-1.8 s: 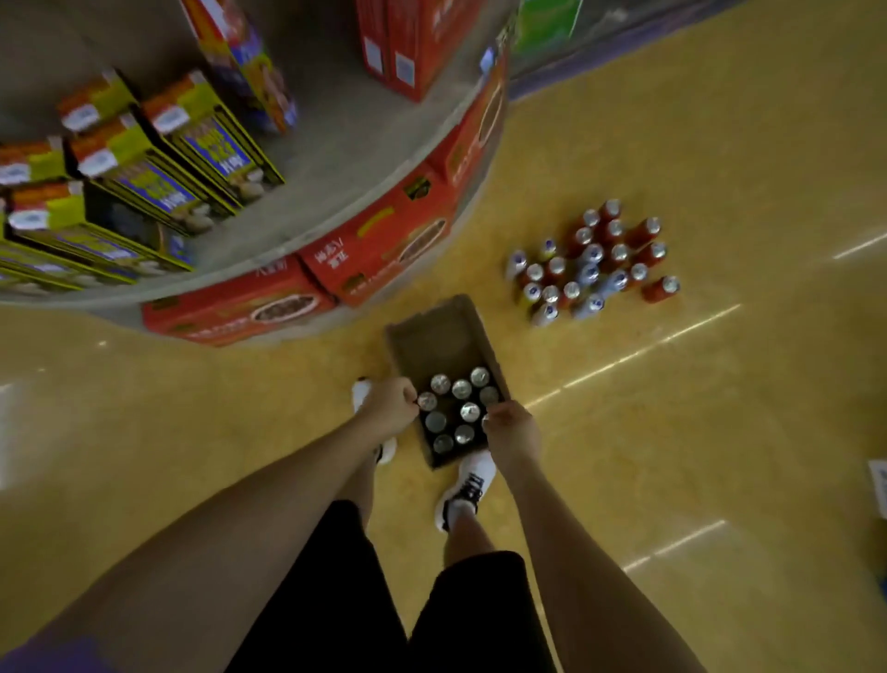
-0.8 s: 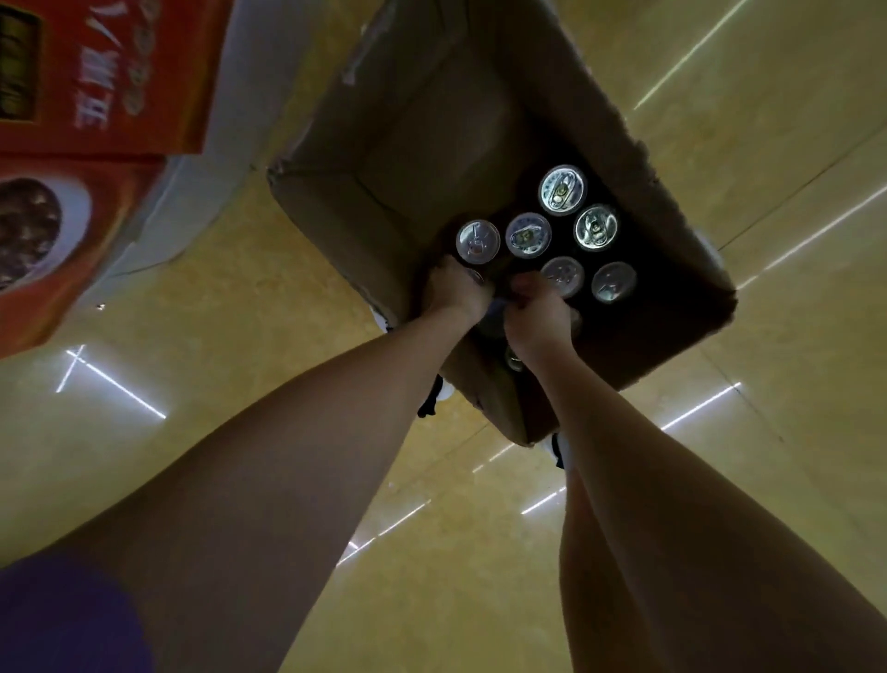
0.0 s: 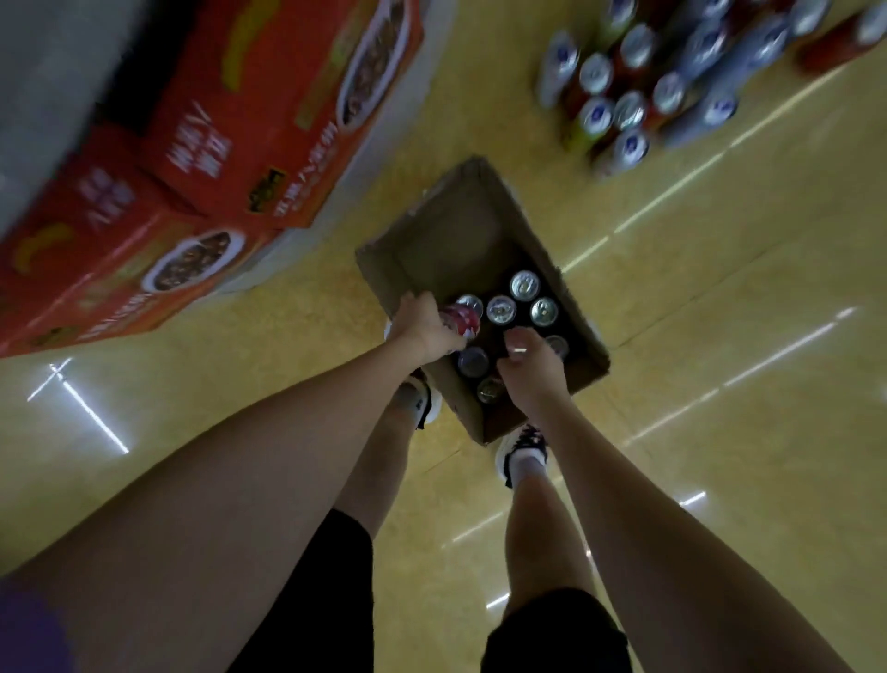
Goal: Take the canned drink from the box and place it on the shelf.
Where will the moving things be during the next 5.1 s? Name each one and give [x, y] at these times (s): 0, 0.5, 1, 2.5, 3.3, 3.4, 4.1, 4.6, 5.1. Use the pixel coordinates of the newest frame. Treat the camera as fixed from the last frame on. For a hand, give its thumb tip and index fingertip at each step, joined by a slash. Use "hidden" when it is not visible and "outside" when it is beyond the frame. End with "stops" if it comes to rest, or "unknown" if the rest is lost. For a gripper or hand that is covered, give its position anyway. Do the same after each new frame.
red can with white-haired cartoon face: [459, 322] [326, 190] hidden hidden hidden hidden hidden hidden hidden
right hand: [507, 360]/[504, 338] [375, 390]/[391, 167] unknown

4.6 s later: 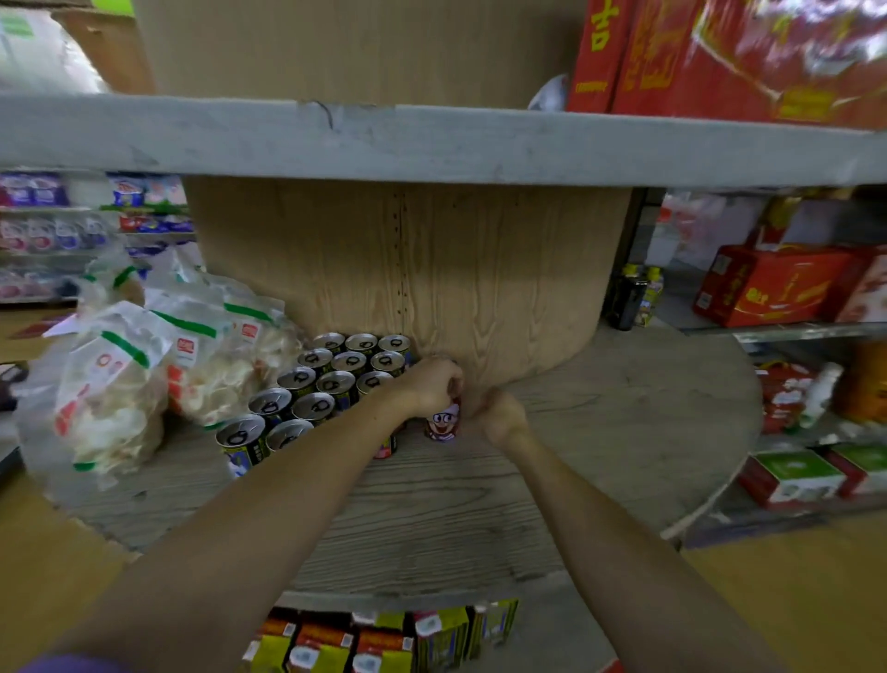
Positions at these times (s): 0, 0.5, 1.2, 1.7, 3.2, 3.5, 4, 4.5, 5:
gold drink can: hidden hidden outside outside outside outside outside [865, 663] [675, 445]
left hand: [447, 399]/[455, 392] [618, 566]/[625, 566] outside outside outside outside outside [865, 579]/[803, 599] [703, 401]/[656, 401]
right hand: [462, 417]/[471, 415] [657, 628]/[672, 621] outside outside outside outside outside outside/[817, 632] [626, 477]/[673, 431]

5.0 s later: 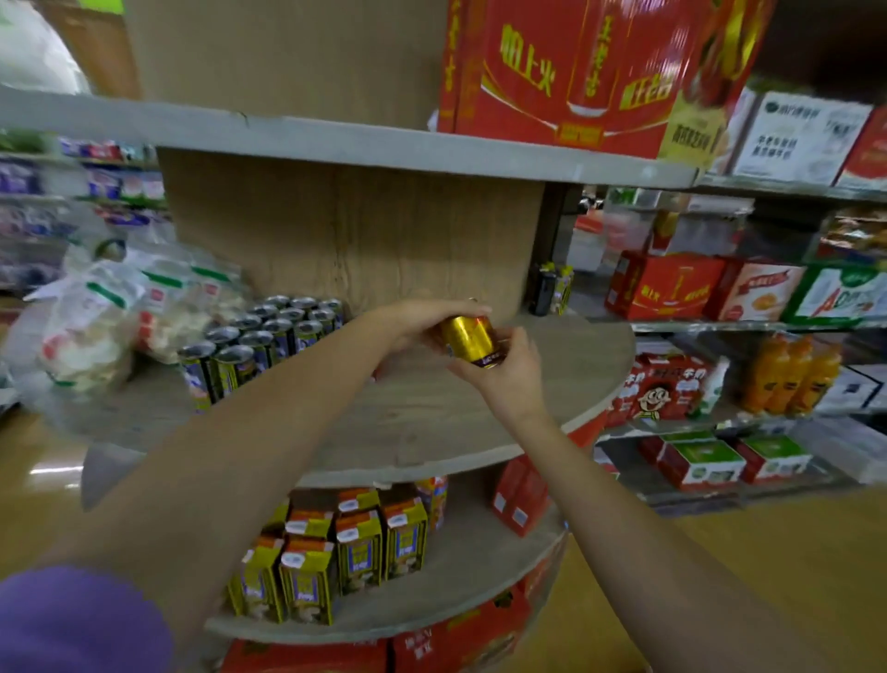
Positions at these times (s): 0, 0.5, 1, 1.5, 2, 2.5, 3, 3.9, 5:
gold drink can: [471, 339] [387, 298] [396, 314] [413, 333] [399, 343] stops
left hand: [493, 314]/[480, 324] [384, 293]/[396, 275] [393, 297]/[399, 280] [421, 318]/[418, 306] [405, 323]/[405, 321] [401, 331]/[402, 326] [402, 329]/[401, 326] [491, 489]/[488, 492] unknown
right hand: [447, 363]/[489, 342] [371, 331]/[405, 314] [372, 340]/[407, 318] [399, 354]/[421, 336] [387, 359]/[407, 342] [382, 362]/[407, 345] [396, 360]/[413, 353] [512, 518]/[515, 510] outside

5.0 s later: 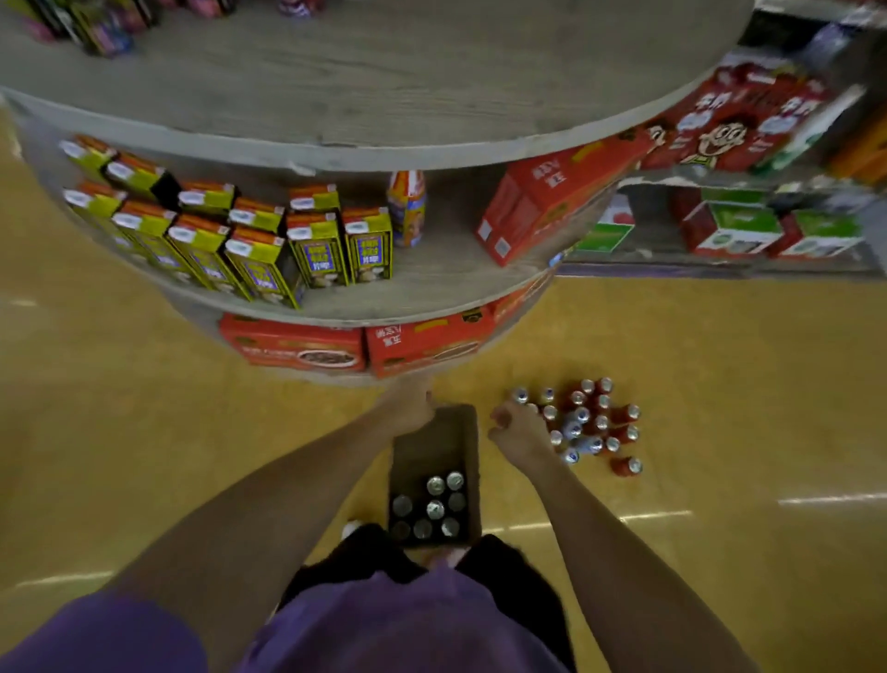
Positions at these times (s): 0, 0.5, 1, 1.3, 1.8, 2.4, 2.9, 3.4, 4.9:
red can with dark-blue-haired cartoon face: [435, 486] [435, 486] [435, 486] [435, 486] [433, 489] [429, 486] [405, 473] [359, 395] [177, 81]
right hand: [496, 432]/[493, 420] [466, 434]/[458, 427] [461, 459]/[456, 456] [450, 486]/[445, 480] [443, 495]/[423, 481] [433, 497]/[423, 480] [407, 489]/[406, 459] [352, 351]/[361, 376] [176, 153]/[216, 78]

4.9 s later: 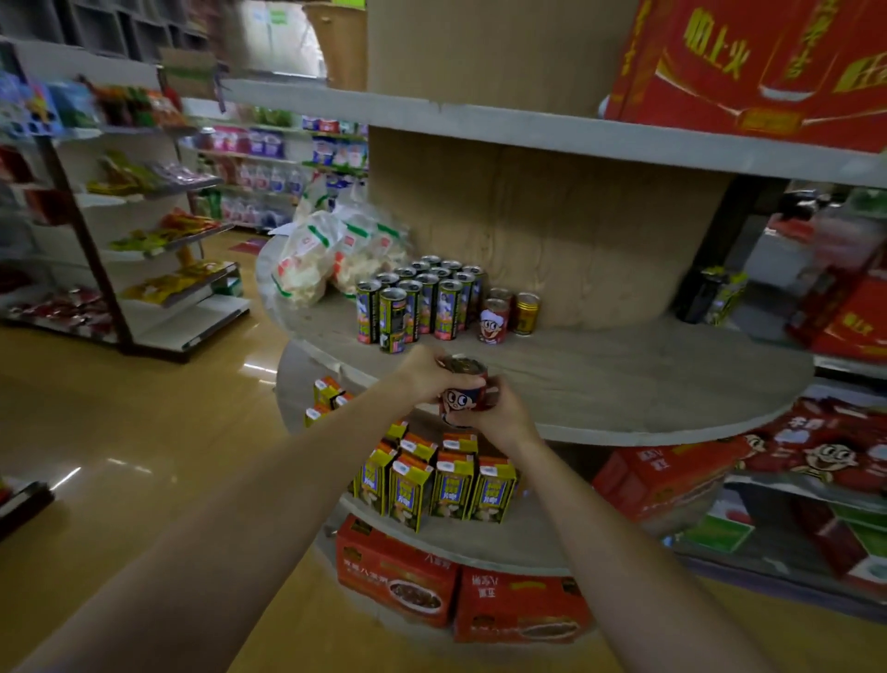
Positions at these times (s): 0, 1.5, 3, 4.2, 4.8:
red can with dark-blue-haired cartoon face: [463, 390] [487, 338] stops
left hand: [484, 381]/[461, 369] [497, 328]/[481, 309] outside outside outside
right hand: [446, 419]/[473, 387] [473, 352]/[499, 334] outside outside outside

